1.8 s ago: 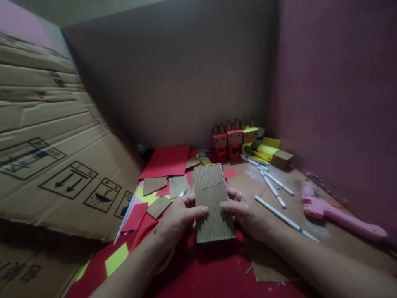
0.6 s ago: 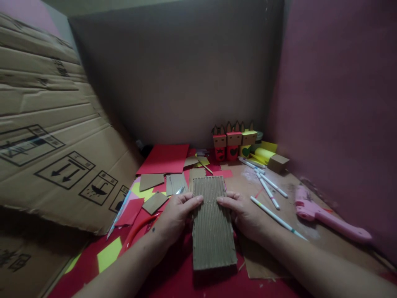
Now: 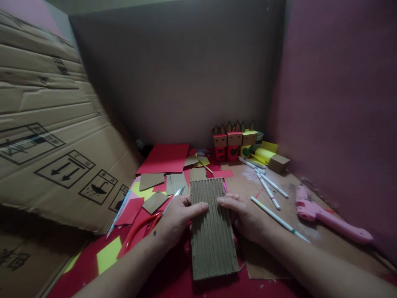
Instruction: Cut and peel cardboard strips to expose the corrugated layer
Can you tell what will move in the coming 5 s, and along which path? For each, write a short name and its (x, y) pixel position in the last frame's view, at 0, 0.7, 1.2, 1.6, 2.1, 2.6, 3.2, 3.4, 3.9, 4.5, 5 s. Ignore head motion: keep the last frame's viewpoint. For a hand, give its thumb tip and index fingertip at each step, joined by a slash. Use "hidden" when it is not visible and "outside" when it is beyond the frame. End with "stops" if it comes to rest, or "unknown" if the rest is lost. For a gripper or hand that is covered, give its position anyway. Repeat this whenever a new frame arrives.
corrugated cardboard strip: (212, 225) (212, 227) (246, 202) (258, 195) (232, 216) (215, 226) (212, 229) (211, 234) (208, 238) (209, 242) (214, 249)
left hand: (210, 205)/(211, 207) (208, 205)/(212, 206) (194, 188)/(198, 196) (198, 192)/(201, 201) (198, 191)/(206, 202) (207, 201)/(207, 208) (209, 205)/(212, 204) (210, 209)/(214, 201) (211, 209)/(214, 203) (210, 207)/(214, 206) (208, 202)/(207, 212)
right hand: (218, 202)/(212, 207) (217, 206)/(210, 207) (228, 192)/(225, 198) (231, 193)/(238, 199) (223, 192)/(219, 197) (220, 197)/(215, 201) (217, 204)/(216, 207) (218, 199)/(221, 206) (217, 200)/(218, 208) (213, 211)/(211, 215) (214, 214)/(205, 211)

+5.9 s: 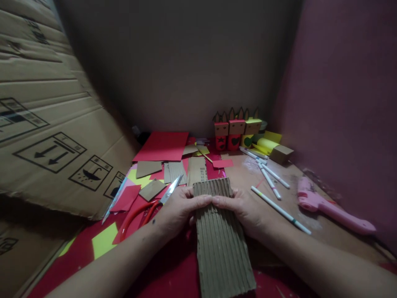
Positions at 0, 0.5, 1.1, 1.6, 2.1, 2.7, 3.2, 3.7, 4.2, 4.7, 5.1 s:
corrugated cardboard strip: (221, 237) (215, 223) (209, 207) (204, 191) (203, 179) (204, 182) (211, 187) (217, 192) (219, 190) (221, 195) (221, 199)
left hand: (211, 197)/(212, 204) (209, 194)/(215, 187) (209, 195)/(214, 189) (210, 197)/(217, 195) (209, 195)/(213, 199) (207, 191)/(216, 192) (208, 192)/(212, 193) (206, 189)/(203, 206) (209, 196)/(207, 207) (216, 204)/(215, 212) (216, 204)/(215, 212)
right hand: (212, 202)/(204, 196) (211, 205)/(202, 201) (210, 208)/(202, 206) (209, 206)/(205, 221) (210, 203)/(208, 214) (211, 207)/(209, 211) (214, 202)/(205, 190) (214, 198)/(203, 187) (215, 196)/(206, 186) (217, 198)/(210, 180) (218, 193)/(211, 179)

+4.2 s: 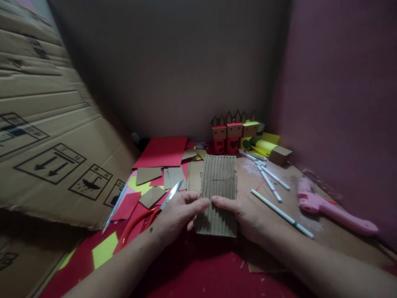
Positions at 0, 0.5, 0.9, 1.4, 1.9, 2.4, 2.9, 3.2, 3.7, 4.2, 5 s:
corrugated cardboard strip: (218, 195) (220, 200) (220, 205) (219, 206) (220, 218) (220, 214) (218, 218) (210, 209) (206, 202) (205, 199) (208, 189)
left hand: (209, 202)/(207, 213) (215, 210)/(215, 218) (215, 210)/(215, 218) (217, 211)/(219, 214) (218, 211)/(219, 218) (217, 213)/(221, 218) (216, 206)/(218, 215) (206, 196)/(209, 203) (200, 190)/(203, 197) (206, 198)/(212, 198) (207, 199)/(208, 209)
right hand: (214, 202)/(205, 192) (216, 204)/(209, 185) (217, 199)/(210, 185) (216, 201)/(209, 188) (217, 197)/(213, 190) (219, 194)/(214, 186) (215, 197)/(211, 192) (212, 205)/(204, 195) (210, 203)/(201, 201) (209, 209)/(198, 214) (211, 205)/(201, 206)

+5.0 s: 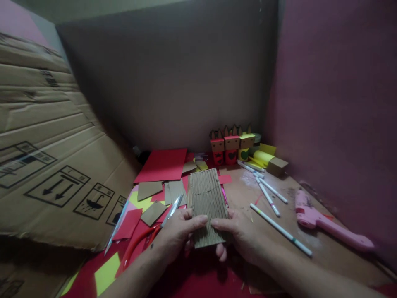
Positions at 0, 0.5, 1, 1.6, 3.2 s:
corrugated cardboard strip: (208, 207) (209, 209) (210, 200) (210, 200) (209, 192)
left hand: (207, 218)/(209, 227) (213, 223)/(219, 226) unknown
right hand: (211, 225)/(202, 225) (210, 227)/(201, 215) (213, 220)/(204, 217) (211, 226)/(206, 223) (212, 222)/(212, 222)

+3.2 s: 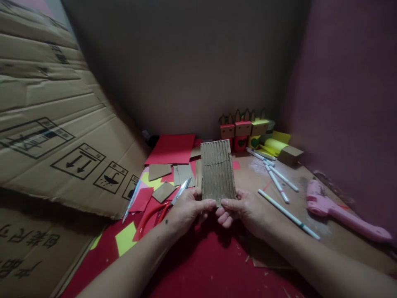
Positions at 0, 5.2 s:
corrugated cardboard strip: (218, 174) (228, 186)
left hand: (217, 202)/(212, 205) (128, 231)/(129, 227)

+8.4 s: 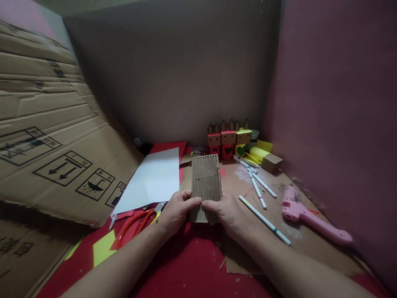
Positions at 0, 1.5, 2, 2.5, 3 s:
corrugated cardboard strip: (206, 188) (200, 187) (207, 195) (210, 195) (207, 201)
left hand: (203, 199)/(206, 198) (202, 200)/(204, 210) (206, 205)/(209, 205) (206, 204)/(202, 208) (200, 196)/(195, 206)
right hand: (201, 204)/(198, 196) (199, 214)/(199, 216) (203, 201)/(200, 192) (204, 200)/(201, 185) (203, 203)/(199, 192)

